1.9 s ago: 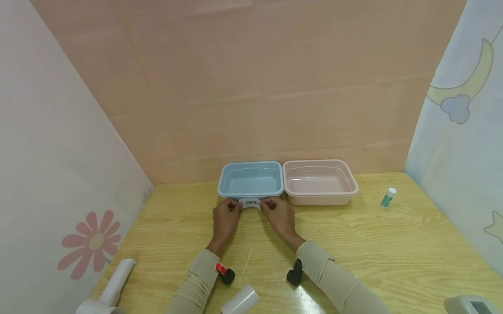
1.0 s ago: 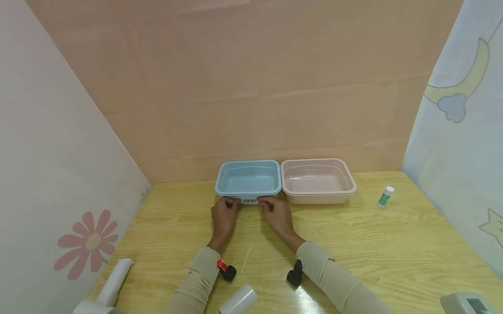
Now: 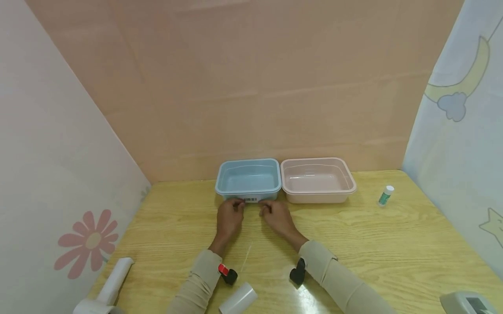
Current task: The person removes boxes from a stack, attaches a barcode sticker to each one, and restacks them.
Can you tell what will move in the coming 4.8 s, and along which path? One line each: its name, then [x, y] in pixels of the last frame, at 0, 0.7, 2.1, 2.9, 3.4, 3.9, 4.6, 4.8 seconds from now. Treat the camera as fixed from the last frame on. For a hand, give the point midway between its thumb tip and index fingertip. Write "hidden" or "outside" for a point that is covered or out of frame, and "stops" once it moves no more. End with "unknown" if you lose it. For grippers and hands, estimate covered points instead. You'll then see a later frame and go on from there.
white barcode sticker: hidden hidden hidden [303, 264] [295, 264] [291, 255] [304, 215] [306, 212]
curled white sticker backing paper: hidden hidden hidden [298, 266] [291, 267] [279, 270] [276, 300] [276, 300]
left hand: [247, 205] [247, 210] [274, 250] [288, 253] [285, 253] [279, 271] [297, 226] [299, 223]
right hand: [265, 207] [263, 222] outside [295, 253] [290, 259] [310, 249] [327, 213] [327, 210]

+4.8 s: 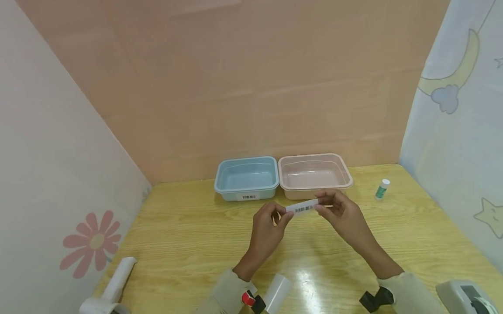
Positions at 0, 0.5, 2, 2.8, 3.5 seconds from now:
white barcode sticker: [302, 208] [312, 207] [315, 198] [314, 196] hidden
left hand: [296, 218] [306, 212] [310, 202] [309, 200] unknown
right hand: [323, 205] [331, 205] [331, 200] [332, 198] unknown

